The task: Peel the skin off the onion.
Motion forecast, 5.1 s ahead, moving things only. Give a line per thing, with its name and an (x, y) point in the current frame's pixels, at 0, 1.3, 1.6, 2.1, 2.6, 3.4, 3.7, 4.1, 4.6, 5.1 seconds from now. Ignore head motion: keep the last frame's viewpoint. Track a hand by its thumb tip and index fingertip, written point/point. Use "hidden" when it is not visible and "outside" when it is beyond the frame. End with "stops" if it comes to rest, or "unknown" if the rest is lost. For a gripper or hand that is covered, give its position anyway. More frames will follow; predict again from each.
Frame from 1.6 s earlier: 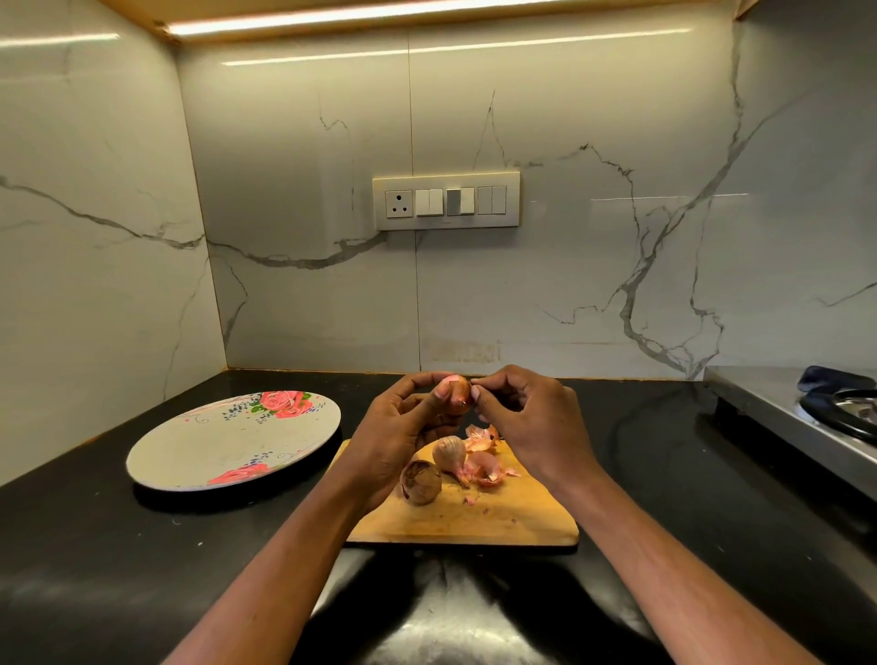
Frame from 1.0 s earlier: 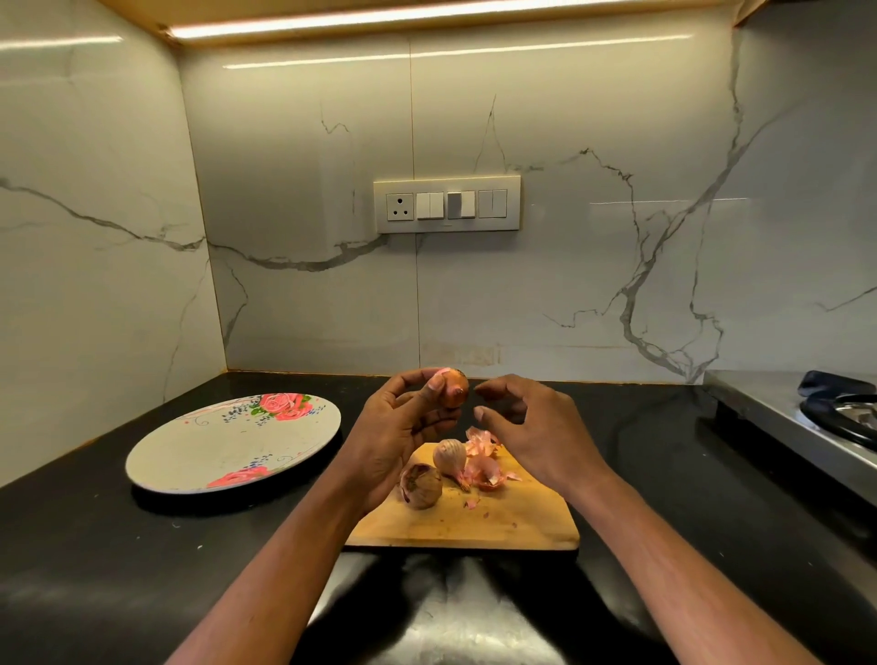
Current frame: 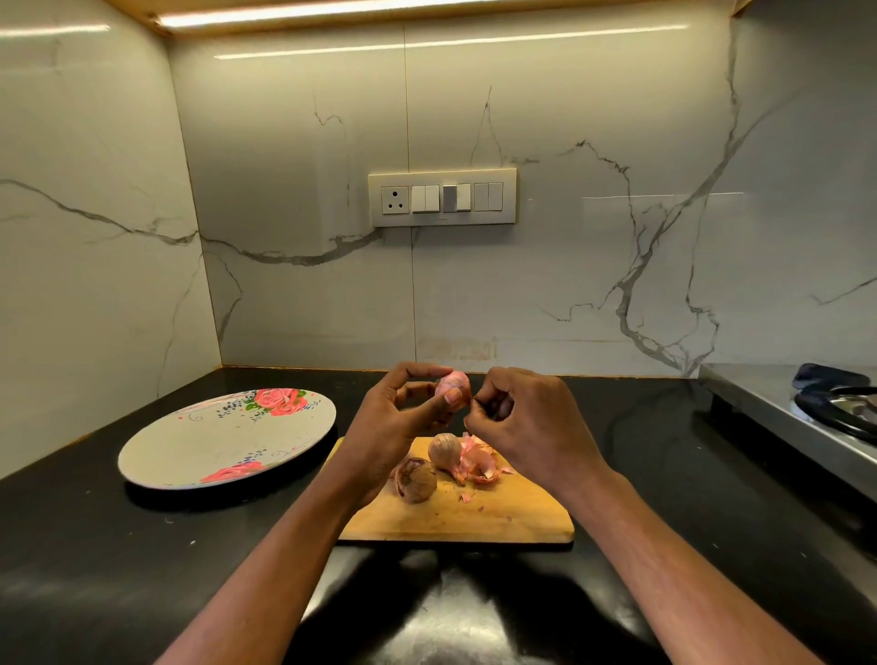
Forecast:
left hand: (456, 397)/(451, 373) (450, 403)/(460, 370) (455, 394)/(453, 368) (446, 388)/(445, 366) (453, 392)/(443, 365) (449, 395)/(448, 366) (451, 399)/(451, 369) (440, 389)/(440, 360) (449, 399)/(449, 364) (450, 400)/(451, 367)
right hand: (468, 407)/(479, 411) (480, 387)/(475, 404) (473, 387)/(466, 404) (474, 377)/(463, 391) (473, 381)/(471, 384) (464, 385)/(470, 369) (472, 384)/(462, 371) (479, 369)/(468, 368) (470, 383)/(472, 372) (472, 386)/(471, 378)

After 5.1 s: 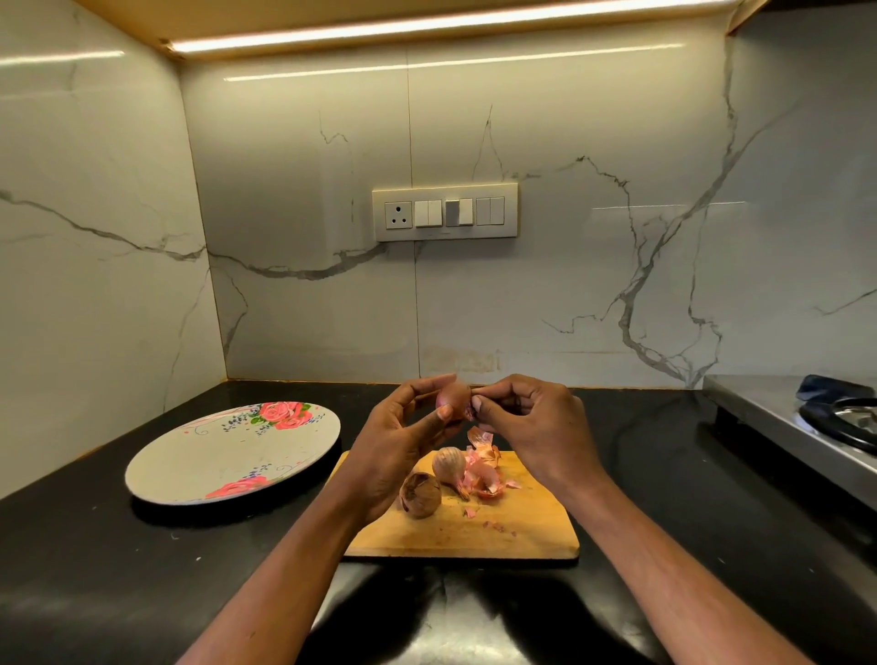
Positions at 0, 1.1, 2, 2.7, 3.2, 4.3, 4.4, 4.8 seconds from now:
left hand: (453, 416)/(454, 382) (457, 415)/(453, 380) (459, 415)/(458, 380) (444, 404)/(445, 375) (453, 408)/(447, 378) (441, 399)/(446, 380) (439, 395)/(444, 377) (431, 387)/(442, 374)
right hand: (475, 401)/(474, 392) (471, 399)/(472, 388) (476, 402)/(487, 384) (472, 395)/(470, 385) (455, 406)/(466, 382) (483, 389)/(478, 378) (495, 388)/(488, 375) (468, 390)/(468, 374)

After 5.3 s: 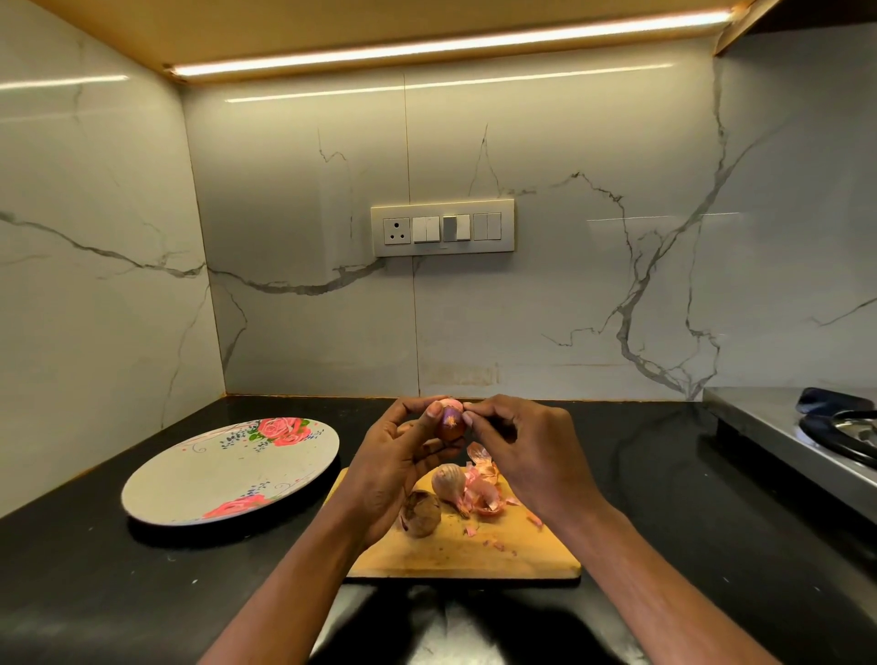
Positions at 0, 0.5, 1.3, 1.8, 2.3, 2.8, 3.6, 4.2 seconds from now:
right hand: (465, 420)/(463, 404) (470, 419)/(471, 414) (481, 433)/(479, 417) (471, 410)/(466, 406) (462, 454)/(460, 438) (461, 420)/(462, 394) (467, 419)/(465, 407) (462, 416)/(463, 402)

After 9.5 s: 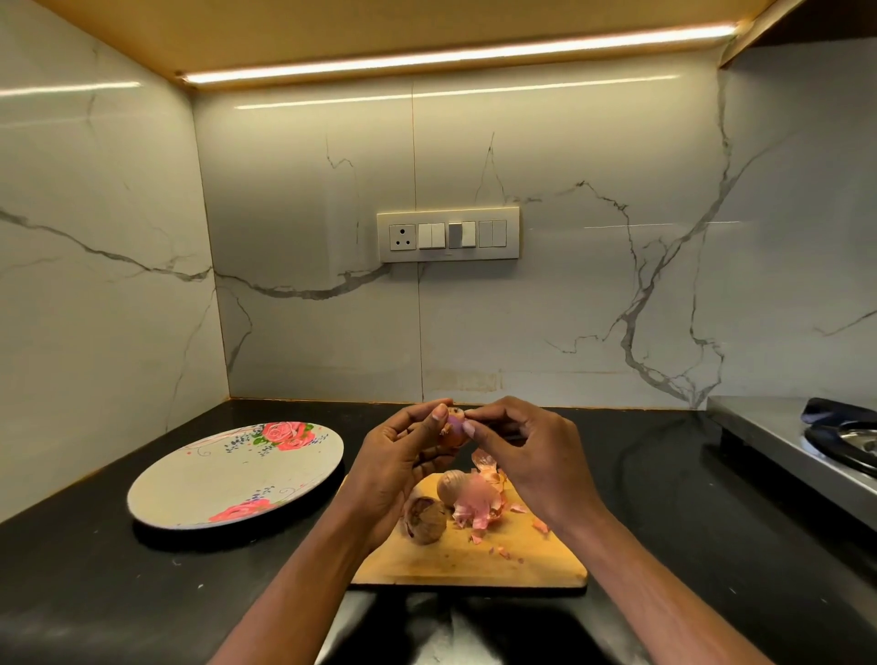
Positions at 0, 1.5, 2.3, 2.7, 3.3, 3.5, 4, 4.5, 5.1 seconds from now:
left hand: (440, 414)/(452, 404) (452, 426)/(465, 399) (446, 421)/(459, 401) (457, 427)/(469, 403) (442, 417)/(455, 412) stops
right hand: (466, 427)/(468, 413) (475, 422)/(475, 410) (474, 421)/(474, 410) (483, 414)/(485, 410) (482, 438)/(486, 426) (476, 420)/(474, 409) (473, 426)/(470, 422) (479, 421)/(474, 417) (474, 429)/(472, 428)

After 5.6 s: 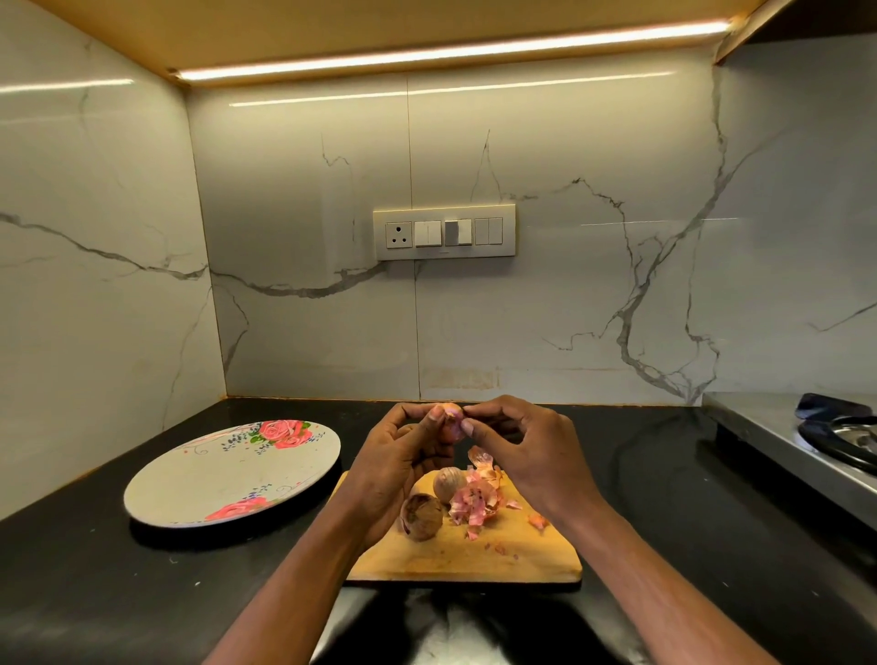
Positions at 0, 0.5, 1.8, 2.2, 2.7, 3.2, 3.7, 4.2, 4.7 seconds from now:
right hand: (465, 424)/(465, 410) (486, 413)/(488, 412) (479, 416)/(473, 413) (469, 417)/(470, 414) (478, 413)/(479, 399) (467, 420)/(488, 397) (501, 420)/(488, 417) (476, 429)/(476, 429) (472, 419)/(469, 412)

